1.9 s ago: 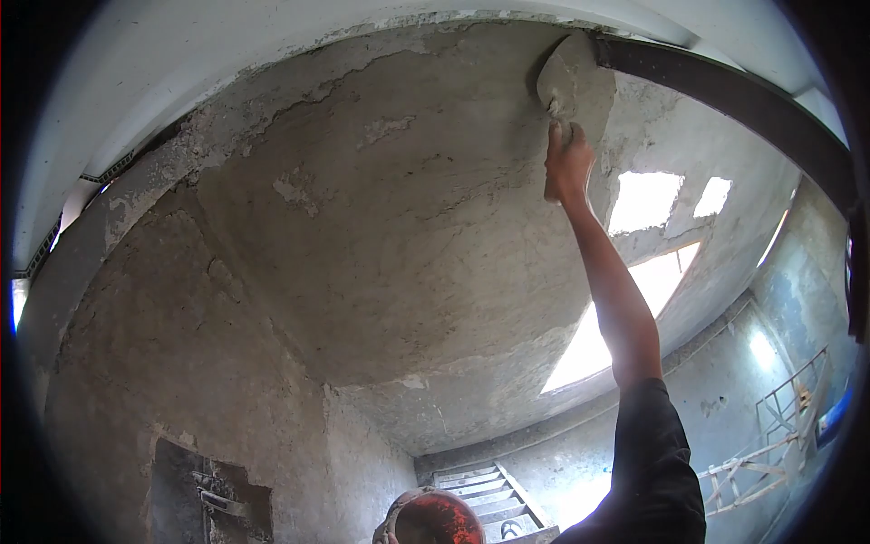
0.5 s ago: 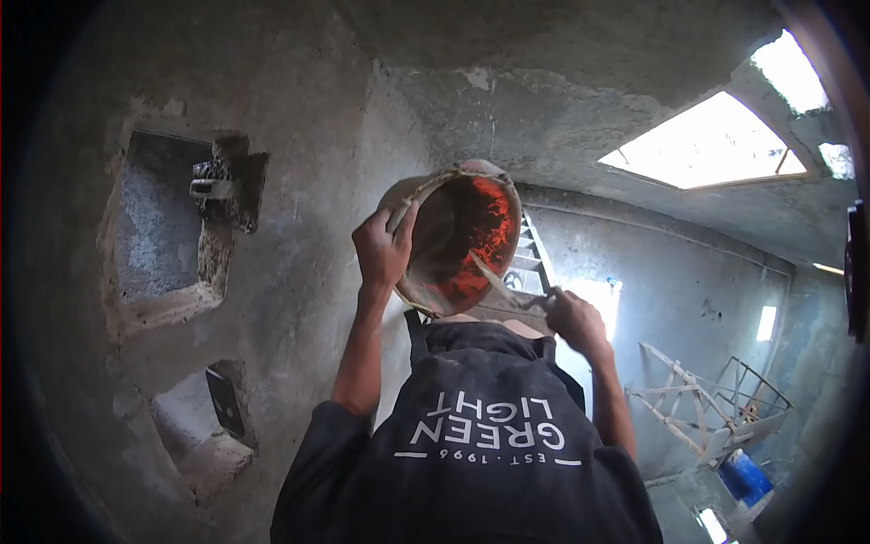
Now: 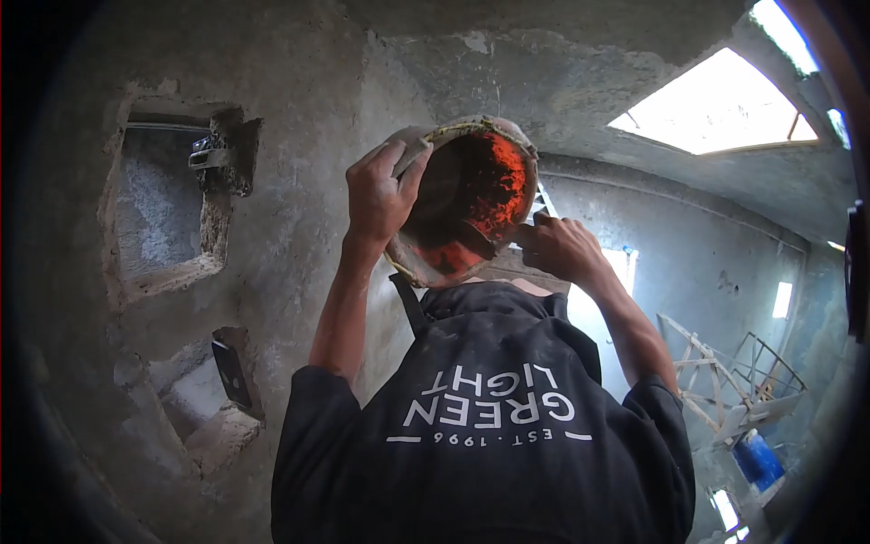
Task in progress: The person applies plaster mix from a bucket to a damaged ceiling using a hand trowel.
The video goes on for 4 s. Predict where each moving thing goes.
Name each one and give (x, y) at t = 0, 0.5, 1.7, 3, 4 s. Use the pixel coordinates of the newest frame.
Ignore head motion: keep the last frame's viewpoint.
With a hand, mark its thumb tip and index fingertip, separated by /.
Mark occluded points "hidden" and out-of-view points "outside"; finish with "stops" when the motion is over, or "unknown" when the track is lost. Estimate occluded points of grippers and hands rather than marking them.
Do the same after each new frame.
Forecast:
orange plaster bucket: (459, 201) (486, 211) (487, 203) (432, 181) (448, 178)
left hand: (430, 150)/(409, 162) (468, 151)/(441, 157) (460, 137)/(436, 139) (365, 181)/(364, 179) (389, 179)/(381, 184)
right hand: (534, 251)/(516, 236) (538, 265)/(517, 246) (563, 279)/(546, 250) unknown

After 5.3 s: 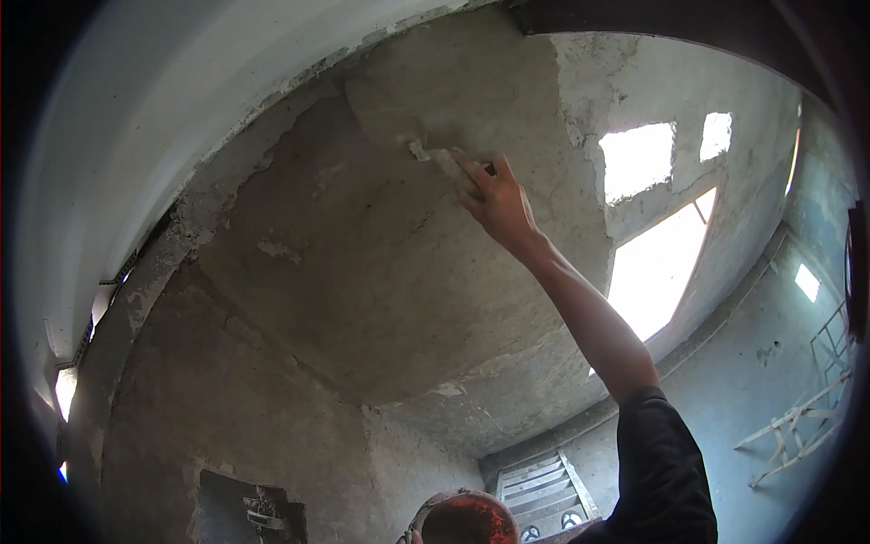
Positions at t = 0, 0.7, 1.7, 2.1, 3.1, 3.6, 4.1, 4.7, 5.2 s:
plaster-coated hand trowel: (398, 131) outside outside (511, 509) (529, 53) (514, 53) (512, 58) (510, 63) (420, 98)
orange plaster bucket: (462, 522) (463, 526) (473, 541) (468, 515) (460, 513) (473, 497) (474, 501) stops
left hand: (410, 533)/(410, 534) (421, 514)/(415, 525) (447, 511)/(436, 514) (425, 495)/(419, 504) (417, 514)/(410, 515) (421, 512)/(418, 515) unknown
right hand: (464, 200)/(463, 156) (566, 540)/(556, 527) (562, 542)/(548, 535) (572, 528)/(563, 525) (590, 105)/(592, 78) (563, 102)/(568, 77) unknown

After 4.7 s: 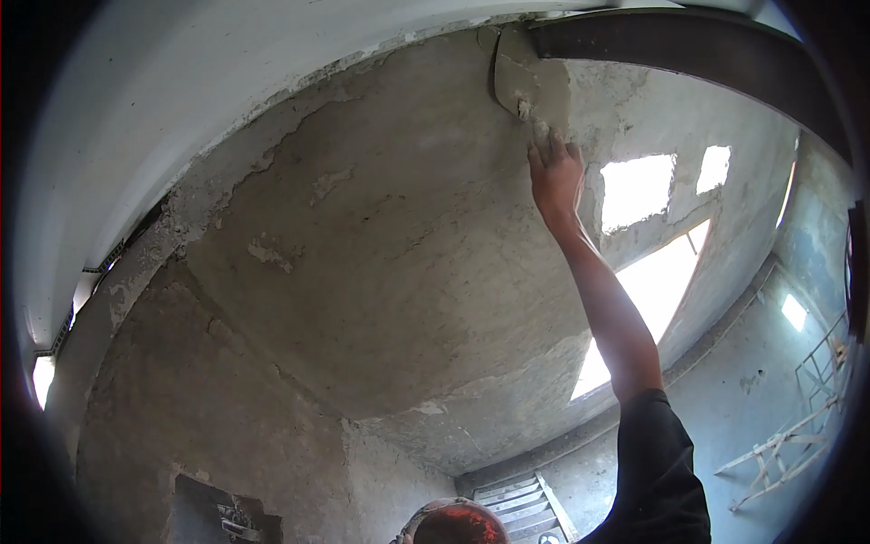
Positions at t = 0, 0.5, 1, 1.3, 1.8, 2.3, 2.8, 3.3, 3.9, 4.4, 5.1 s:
plaster-coated hand trowel: (525, 86) (431, 113) (526, 84) (495, 80) (494, 99) (398, 132) (517, 83) (385, 140) (521, 81) (484, 89) (490, 90)
right hand: (533, 148)/(553, 128) (483, 177)/(498, 145) (524, 151)/(550, 124) (481, 148)/(511, 120) (501, 181)/(521, 148) (449, 200)/(461, 162) (513, 143)/(535, 120) (432, 206)/(445, 168) (521, 146)/(540, 119) (495, 162)/(515, 132) (495, 160)/(515, 129)

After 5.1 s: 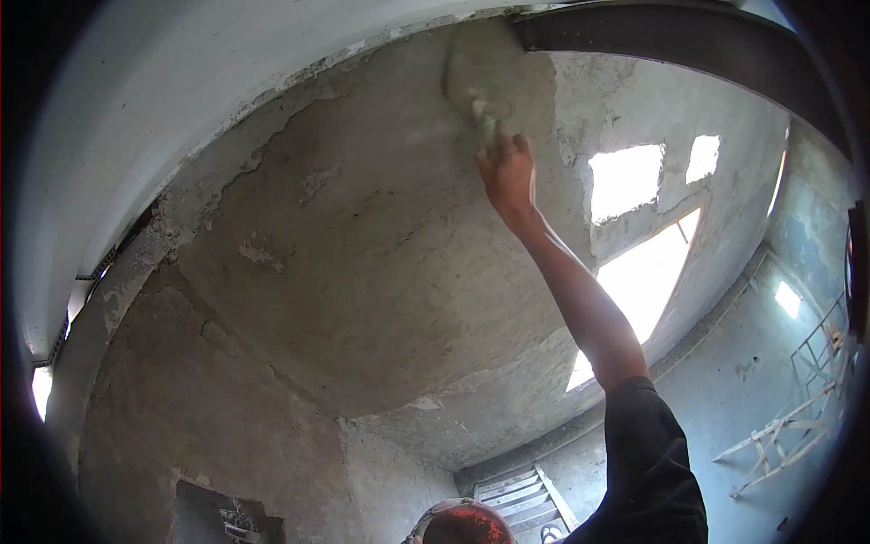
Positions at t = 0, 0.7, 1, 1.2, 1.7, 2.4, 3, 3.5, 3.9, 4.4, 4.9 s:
plaster-coated hand trowel: (476, 84) (454, 99) (455, 106) (505, 80) (351, 153) (389, 123) (489, 505) outside outside outside (507, 539)
orange plaster bucket: (462, 525) (461, 527) (462, 528) (462, 530) (457, 531) (445, 537) outside outside outside outside outside
left hand: (417, 538)/(412, 538) (416, 538)/(413, 537) (418, 539)/(413, 538) (421, 541)/(413, 541) (414, 540)/(410, 543) outside/(408, 543) outside (405, 543)/outside (411, 540)/(403, 543) (434, 534)/(421, 540) (406, 531)/(400, 536)
right hand: (483, 153)/(501, 122) (469, 168)/(487, 137) (472, 185)/(487, 153) (505, 146)/(524, 121) (410, 217)/(413, 176) (422, 188)/(432, 153) (508, 528)/(520, 506) outside/(533, 538) outside outside (563, 542)/(561, 538)

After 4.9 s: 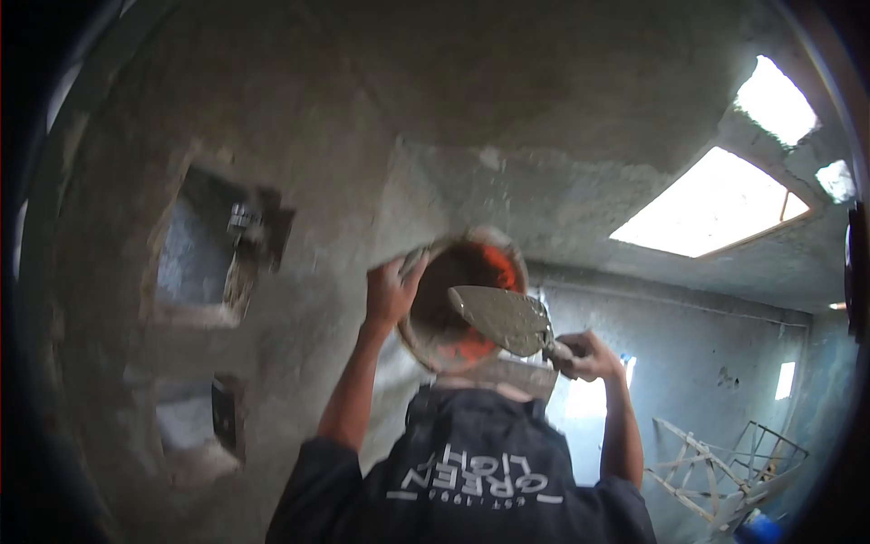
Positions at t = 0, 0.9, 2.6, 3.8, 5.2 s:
plaster-coated hand trowel: (514, 324) hidden outside hidden (481, 203)
orange plaster bucket: (462, 299) (452, 279) (463, 274) (448, 277) (425, 301)
left hand: (427, 258)/(416, 264) (419, 266)/(413, 268) (425, 272)/(422, 270) (415, 278)/(412, 287) (403, 285)/(402, 289)

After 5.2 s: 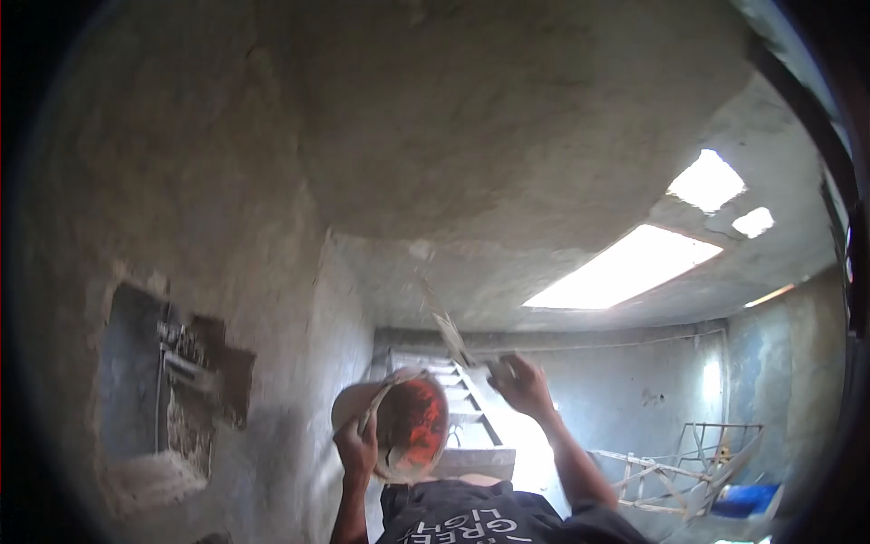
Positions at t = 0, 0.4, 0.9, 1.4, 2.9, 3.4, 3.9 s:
plaster-coated hand trowel: (447, 326) (453, 440) (436, 444) (445, 458) (689, 86) outside (701, 9)
orange plaster bucket: (397, 427) (415, 429) (444, 443) (467, 440) (416, 416) (410, 409) (416, 403)
left hand: (372, 414)/(368, 415) (393, 408)/(380, 420) (423, 410)/(402, 419) (458, 391)/(438, 396) (379, 403)/(372, 418) (373, 404)/(367, 400) (383, 402)/(374, 400)
right hand: (490, 375)/(501, 358) (484, 472)/(492, 455) (479, 457)/(471, 449) (496, 469)/(484, 454) (710, 145)/(720, 130) (730, 62)/(738, 46) (730, 65)/(738, 51)

